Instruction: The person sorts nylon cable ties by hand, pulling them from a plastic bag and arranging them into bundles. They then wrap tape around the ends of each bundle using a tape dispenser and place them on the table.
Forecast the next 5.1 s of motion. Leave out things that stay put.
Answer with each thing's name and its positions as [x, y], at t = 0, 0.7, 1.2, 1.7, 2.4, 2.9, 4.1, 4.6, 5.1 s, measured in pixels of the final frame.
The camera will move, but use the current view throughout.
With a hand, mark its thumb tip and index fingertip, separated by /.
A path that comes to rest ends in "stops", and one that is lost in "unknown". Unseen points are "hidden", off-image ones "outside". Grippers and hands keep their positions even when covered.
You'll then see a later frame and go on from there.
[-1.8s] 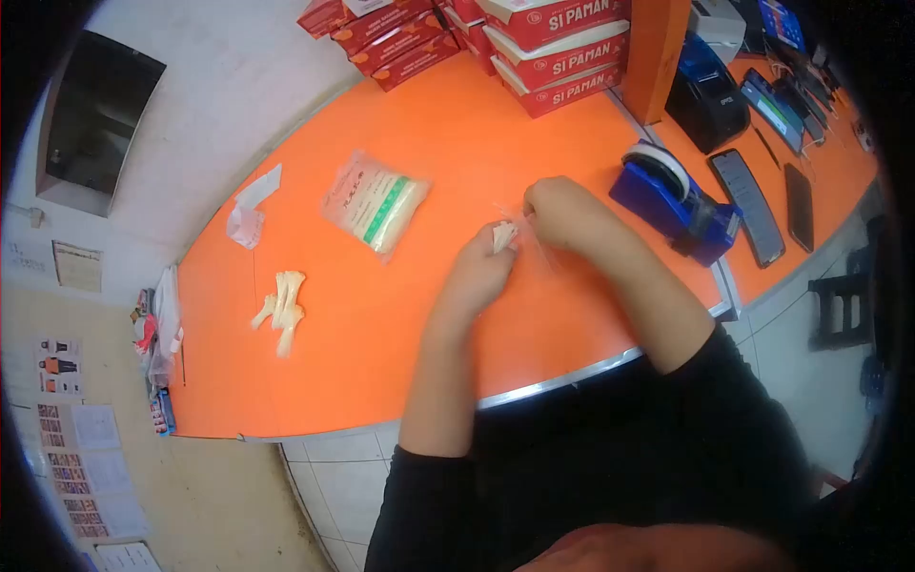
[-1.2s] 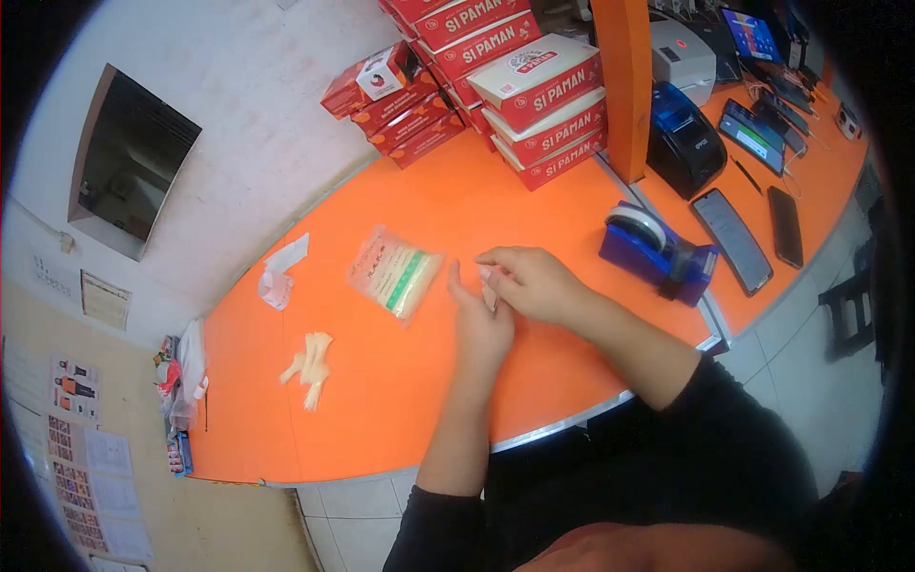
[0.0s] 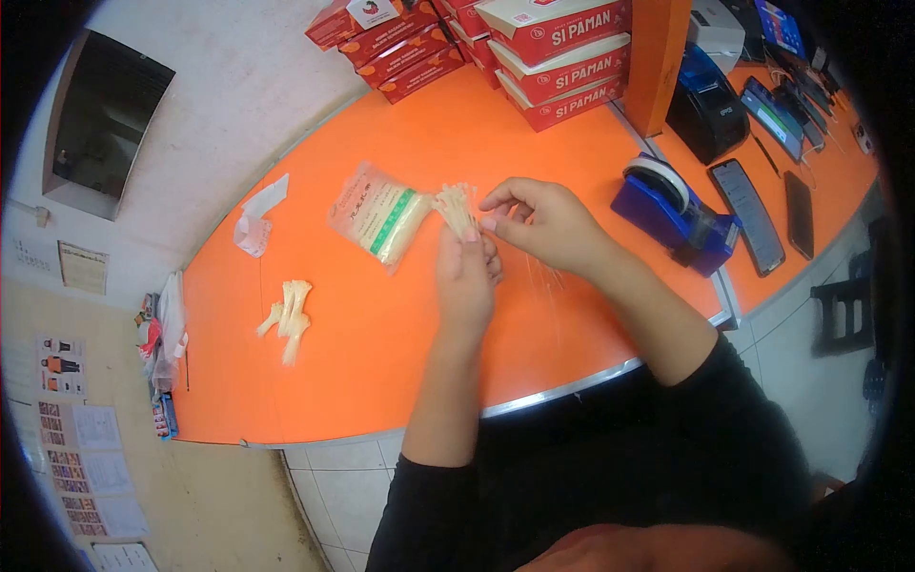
bundle of white nylon cable ties: [457, 213] [423, 212] hidden hidden hidden [474, 224] stops
left hand: [466, 225]/[482, 228] [438, 221]/[448, 223] unknown
right hand: [494, 226]/[495, 216] [578, 343]/[568, 341] [592, 365]/[578, 360] [565, 319]/[566, 311] [568, 330]/[573, 319] [522, 252]/[532, 232] [507, 231]/[504, 228] stops

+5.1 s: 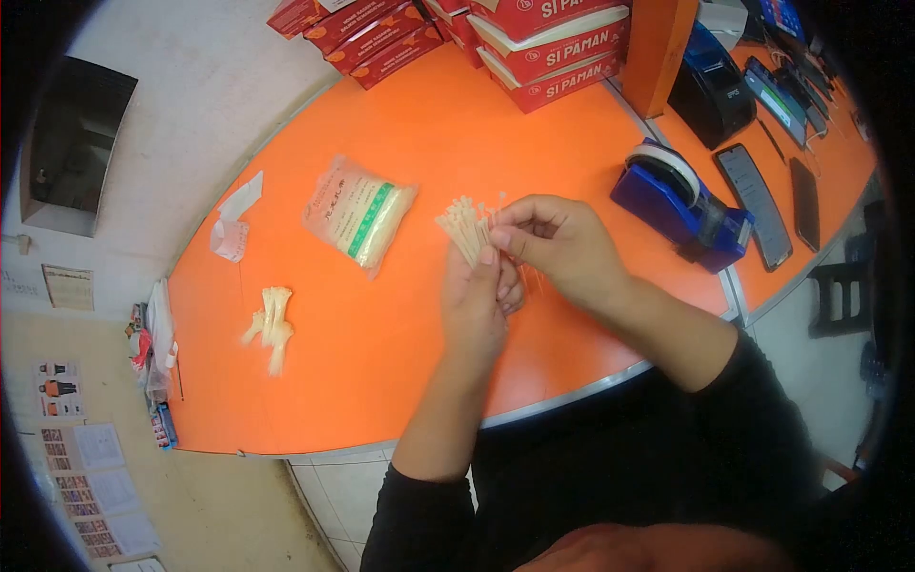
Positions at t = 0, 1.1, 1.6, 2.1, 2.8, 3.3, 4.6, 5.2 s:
bundle of white nylon cable ties: [466, 233] [458, 235] [460, 234] [434, 223] [457, 236] [462, 237] [432, 224] [471, 235]
left hand: [482, 242]/[495, 230] [478, 241]/[486, 230] [482, 244]/[496, 237] [445, 237]/[454, 232] [478, 240]/[492, 241] [481, 241]/[496, 240] [447, 237]/[454, 238] [493, 242]/[504, 239]
right hand: [499, 231]/[493, 227] [499, 238]/[492, 240] [501, 233]/[499, 237] [540, 234]/[548, 222] [501, 232]/[499, 233] [501, 229]/[496, 232] [546, 242]/[549, 231] [502, 231]/[502, 239]

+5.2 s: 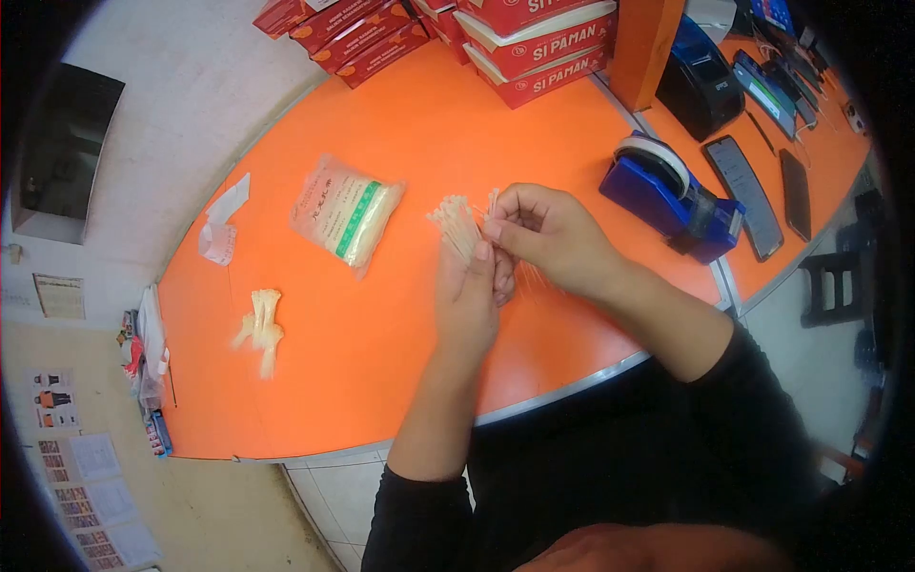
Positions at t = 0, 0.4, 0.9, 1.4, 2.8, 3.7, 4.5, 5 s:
bundle of white nylon cable ties: [459, 230] [457, 232] [458, 232] [416, 223] [457, 234] [469, 233] [456, 234] [442, 228]
left hand: [481, 237]/[493, 234] [478, 237]/[495, 226] [483, 238]/[494, 229] [441, 235]/[441, 225] [478, 237]/[491, 227] [485, 234]/[493, 228] [475, 235]/[488, 230] [461, 235]/[469, 238]
right hand: [491, 225]/[491, 233] [488, 232]/[487, 233] [489, 224]/[491, 236] [542, 212]/[549, 210] [491, 228]/[496, 239] [492, 231]/[489, 229] [493, 222]/[488, 225] [540, 163]/[539, 170]

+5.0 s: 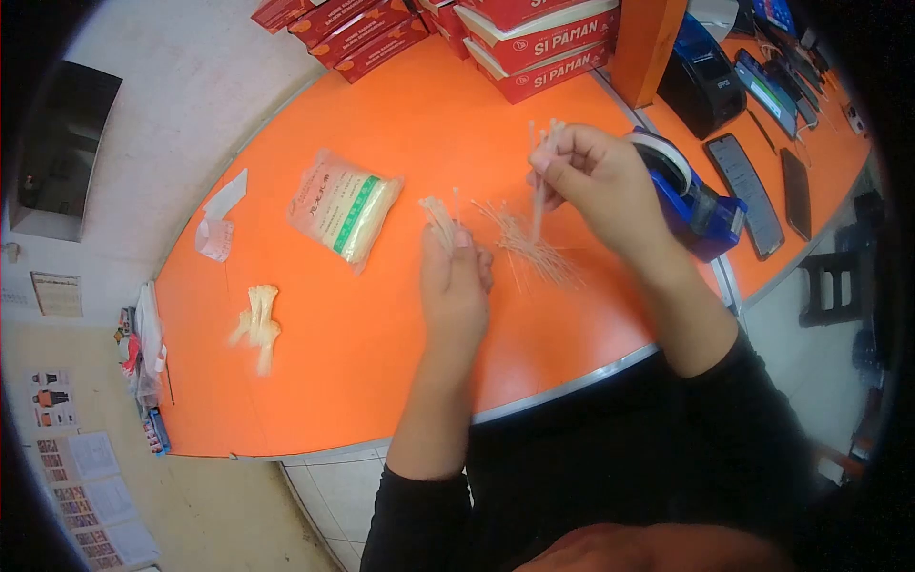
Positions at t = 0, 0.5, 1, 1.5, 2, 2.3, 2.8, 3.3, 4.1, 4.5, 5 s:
bundle of white nylon cable ties: [442, 223] [467, 228] [463, 226] [461, 229] [458, 229] [454, 229] [442, 220] [463, 226] [469, 223] [491, 229] [475, 225]
left hand: [461, 230]/[470, 233] [481, 232]/[494, 224] [480, 232]/[486, 226] [479, 231]/[487, 224] [478, 234]/[490, 226] [475, 233]/[486, 230] [451, 234]/[459, 233] [477, 233]/[490, 226] [482, 235]/[493, 240] [504, 239]/[513, 247] [484, 235]/[497, 243]
right hand: [543, 157]/[541, 164] [489, 238]/[487, 231] [493, 222]/[489, 225] [489, 224]/[486, 228] [491, 226]/[487, 234] [493, 221]/[488, 227] [551, 214]/[556, 210] [489, 229]/[481, 230] [573, 143]/[554, 154] [521, 173]/[518, 180] [566, 133]/[557, 152]

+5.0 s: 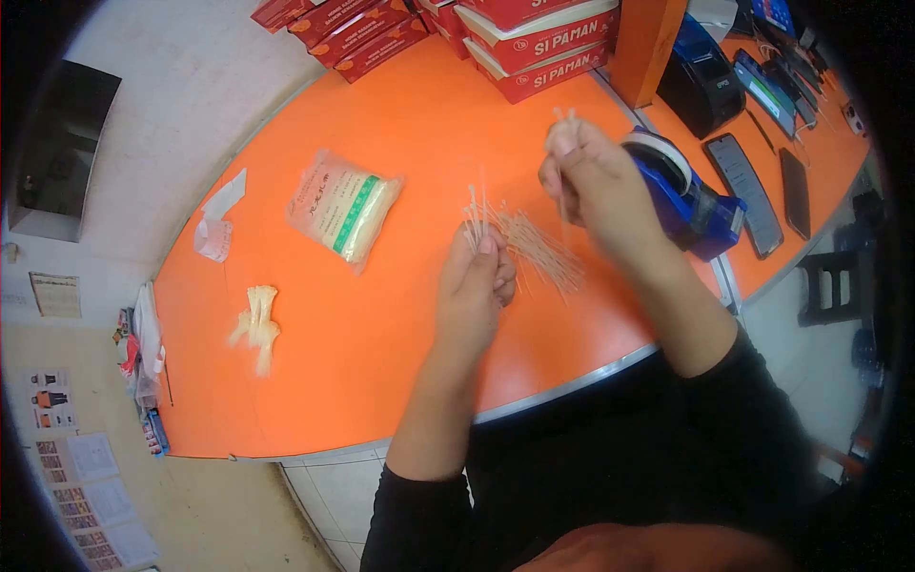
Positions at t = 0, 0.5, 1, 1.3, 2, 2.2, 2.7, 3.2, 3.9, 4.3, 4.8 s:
bundle of white nylon cable ties: [476, 225] [499, 232] [500, 232] [449, 216] [486, 228] [484, 227] [482, 228] [476, 227] [478, 225] [479, 228] [465, 225]
left hand: [485, 235]/[498, 243] [510, 241]/[520, 249] [508, 245]/[516, 252] [463, 230]/[475, 238] [490, 232]/[521, 231] [487, 228]/[518, 232] [490, 234]/[512, 251] [480, 233]/[503, 250] [479, 230]/[513, 235] [480, 229]/[517, 228] [473, 231]/[506, 239]
right hand: [567, 133]/[559, 151] [543, 155]/[537, 162] [567, 141]/[567, 160] [539, 223]/[547, 215] [498, 223]/[493, 221] [497, 223]/[491, 218] [520, 210]/[485, 184] [509, 214]/[490, 195] [492, 231]/[485, 216] [496, 223]/[490, 226] [543, 211]/[555, 210]

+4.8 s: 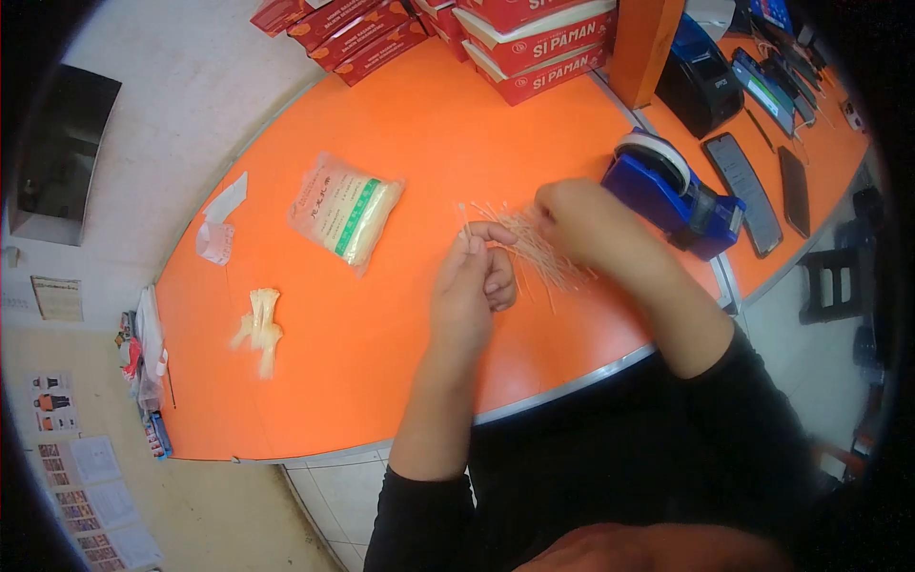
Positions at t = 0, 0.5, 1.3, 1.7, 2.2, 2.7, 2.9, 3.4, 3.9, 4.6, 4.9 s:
bundle of white nylon cable ties: [466, 229] [419, 233] [382, 236] [381, 232] [373, 239] [354, 244] [351, 245] [343, 253] [345, 246] [388, 234] [470, 250]
plastic cable tie bag with green stripe: [346, 210] [346, 210] [376, 233] [360, 235] [353, 230] stops
small bunch of white cable ties: hidden hidden hidden hidden [279, 180] [337, 214] [332, 213] [323, 206] [335, 190] [440, 153] [535, 171]
left hand: [474, 234]/[507, 242] [414, 230]/[430, 227] [376, 228]/[394, 231] [378, 228]/[392, 231] [370, 228]/[385, 230] [354, 224]/[375, 221] [355, 225]/[373, 220] [348, 225]/[365, 231] [347, 228]/[370, 226] [392, 227]/[415, 230] [467, 263]/[478, 277]
right hand: [544, 213]/[555, 212] [272, 204]/[279, 197] [341, 202]/[342, 194] [328, 205]/[327, 192] [268, 175]/[267, 169] [331, 217]/[335, 205] [327, 214]/[331, 202] [315, 211]/[325, 198] [332, 229]/[339, 225] [447, 167]/[460, 158] [550, 185]/[549, 184]

